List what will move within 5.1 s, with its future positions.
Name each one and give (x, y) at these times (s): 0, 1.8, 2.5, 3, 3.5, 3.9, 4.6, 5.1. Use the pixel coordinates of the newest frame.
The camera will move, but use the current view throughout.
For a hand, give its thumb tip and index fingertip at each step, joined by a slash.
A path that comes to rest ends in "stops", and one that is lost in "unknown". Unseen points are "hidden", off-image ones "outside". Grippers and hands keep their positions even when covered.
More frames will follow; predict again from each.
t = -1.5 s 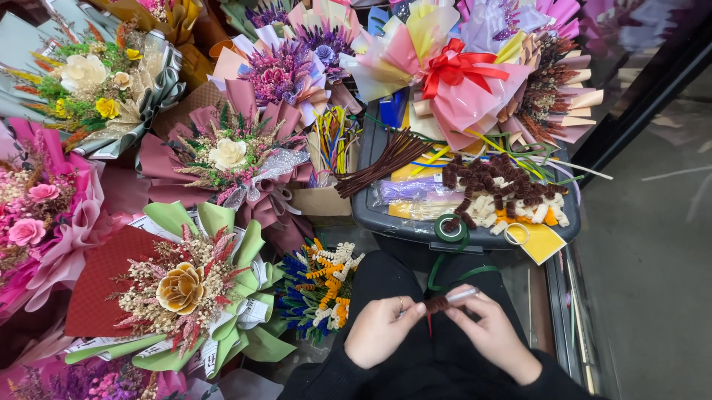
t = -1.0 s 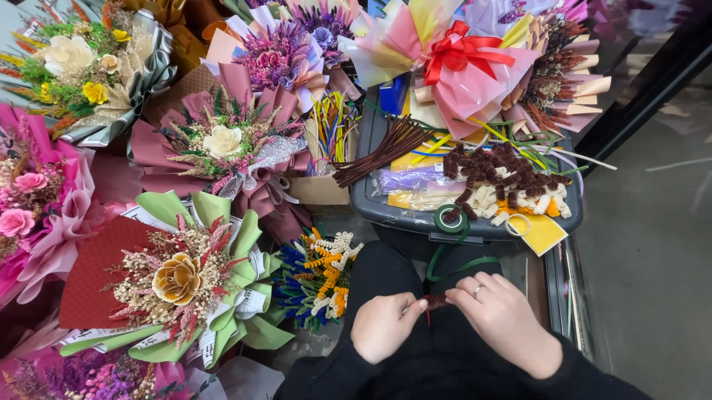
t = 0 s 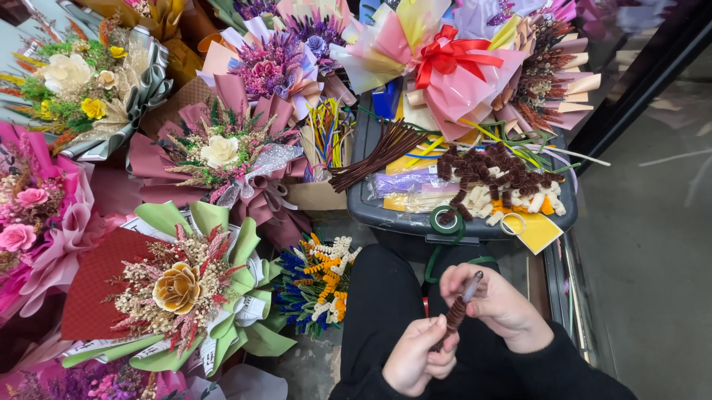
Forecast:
clear pen: (458, 310) hidden hidden (439, 312) (428, 308) (436, 314) (431, 316) (443, 316)
brown pipe cleaner: (456, 314) hidden (450, 370) (438, 317) (430, 305) (446, 287) (511, 173) (502, 217)

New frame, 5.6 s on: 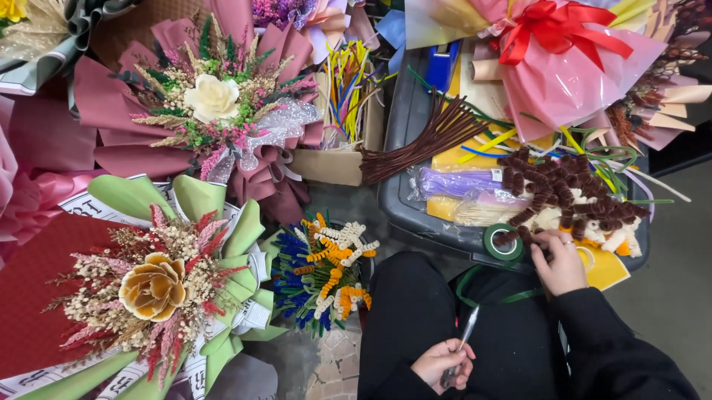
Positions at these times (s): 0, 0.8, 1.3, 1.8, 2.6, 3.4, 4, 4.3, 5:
clear pen: (462, 344) (468, 349) (466, 340) (466, 323) (510, 356) (496, 357) outside (502, 338) (501, 359)
brown pipe cleaner: hidden hidden hidden (565, 349) outside (622, 344) outside (623, 355) (520, 370)
left hand: (464, 352)/(470, 355) (465, 352)/(477, 363) (460, 349)/(474, 345) (458, 341)/(460, 337) (500, 377)/(499, 379) (489, 365)/(481, 370) outside (485, 353)/(474, 358) (490, 367)/(476, 376)
right hand: (534, 249)/(536, 238) (408, 172)/(404, 165) (434, 153)/(432, 145) (583, 367)/(576, 349) (517, 390)/(513, 375) (532, 391)/(528, 379) outside/(540, 399) (536, 387)/(531, 375) (547, 383)/(554, 380)

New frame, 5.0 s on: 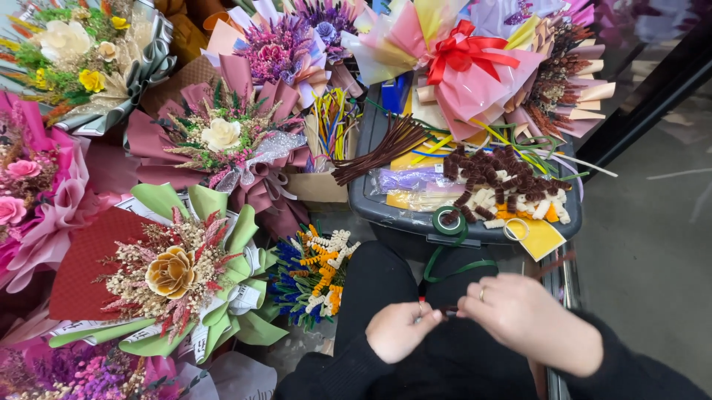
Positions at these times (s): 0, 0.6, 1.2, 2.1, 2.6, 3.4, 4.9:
clear pen: (447, 312) (453, 321) (463, 337) (438, 306) (451, 331) (452, 337) (480, 370)
brown pipe cleaner: (454, 312) (445, 324) (452, 324) (435, 307) (444, 329) (448, 337) (477, 374)
left hand: (436, 317)/(430, 330) (435, 326)/(426, 342) (438, 338)/(427, 353) (423, 313)/(414, 325) (426, 327)/(416, 346) (430, 338)/(417, 354) (462, 372)/(471, 397)
right hand: (465, 312)/(469, 308) (462, 307)/(459, 305) (455, 299)/(448, 297) (460, 302)/(456, 297) (451, 305)/(445, 307) (463, 317)/(459, 319) (493, 370)/(478, 361)

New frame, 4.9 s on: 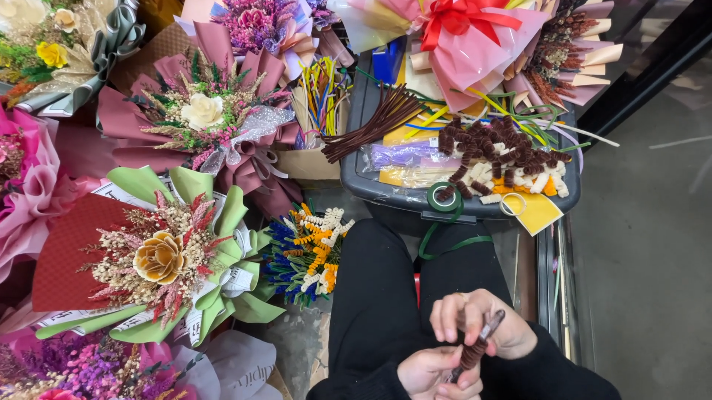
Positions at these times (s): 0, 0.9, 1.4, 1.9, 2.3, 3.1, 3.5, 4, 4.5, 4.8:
clear pen: (475, 348) hidden hidden (463, 340) (441, 295) (418, 292) (422, 292) (423, 291) (434, 298) (431, 286)
brown pipe cleaner: (473, 353) (457, 354) (462, 369) (459, 352) (444, 288) (496, 152) (501, 178) hidden hidden hidden
right hand: (489, 350)/(473, 341) (468, 355)/(449, 339) (461, 380)/(458, 366) (467, 350)/(454, 346) (441, 317)/(427, 285) (496, 161)/(511, 147) (499, 188)/(504, 179) (407, 146)/(406, 139) (348, 159)/(349, 156) (365, 150)/(363, 145)

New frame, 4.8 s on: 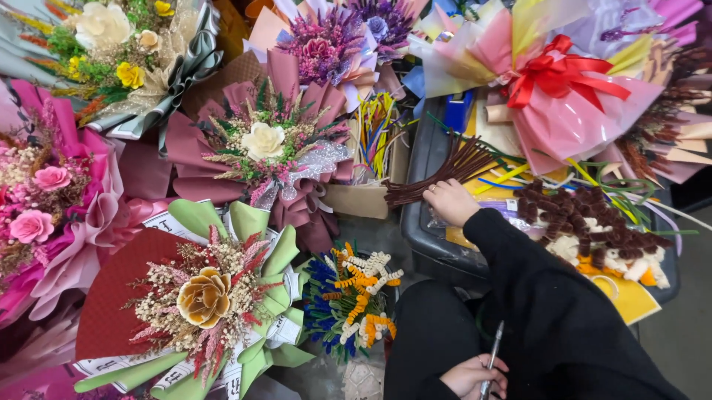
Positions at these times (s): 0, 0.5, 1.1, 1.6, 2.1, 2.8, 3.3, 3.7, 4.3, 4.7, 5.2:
clear pen: (492, 360) (470, 340) (505, 389) outside outside outside outside outside outside outside outside
brown pipe cleaner: hidden (613, 183) outside outside outside outside outside outside outside outside outside
left hand: (496, 371)/(506, 367) (468, 355)/(476, 350) outside outside outside outside outside outside outside outside outside
right hand: (431, 202)/(429, 196) (627, 193)/(627, 175) outside outside outside outside outside outside outside outside outside

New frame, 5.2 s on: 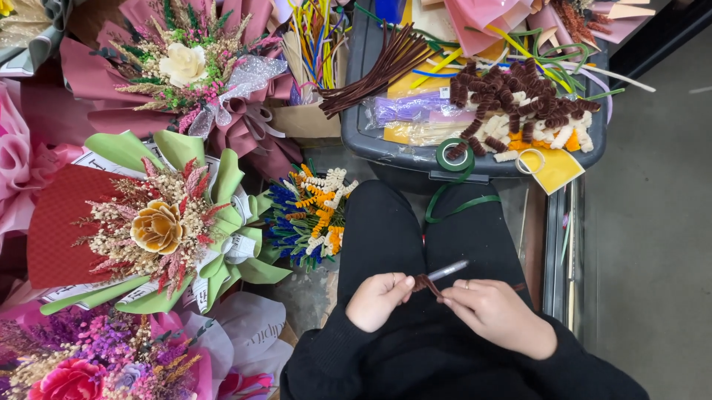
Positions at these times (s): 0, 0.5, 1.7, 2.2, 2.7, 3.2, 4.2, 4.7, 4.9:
clear pen: (432, 277) (443, 292) (451, 311) (439, 293) (431, 280) (446, 281) (468, 333) (475, 351) (481, 367)
brown pipe cleaner: (427, 284) (434, 294) (442, 311) (434, 296) (430, 280) (441, 285) (470, 353) (468, 369) (473, 375)
left hand: (409, 282)/(405, 304) (422, 294)/(415, 314) (424, 309)/(417, 330) (415, 295)/(415, 318) (414, 287)/(410, 299) (423, 293)/(427, 314) unknown
right hand: (451, 305)/(441, 300) (459, 291)/(461, 289) (448, 284)/(439, 281) (451, 287)/(441, 284) (448, 279)/(454, 282) (457, 291)/(464, 286) (480, 356)/(466, 351) (471, 380)/(473, 366) (481, 382)/(474, 369)

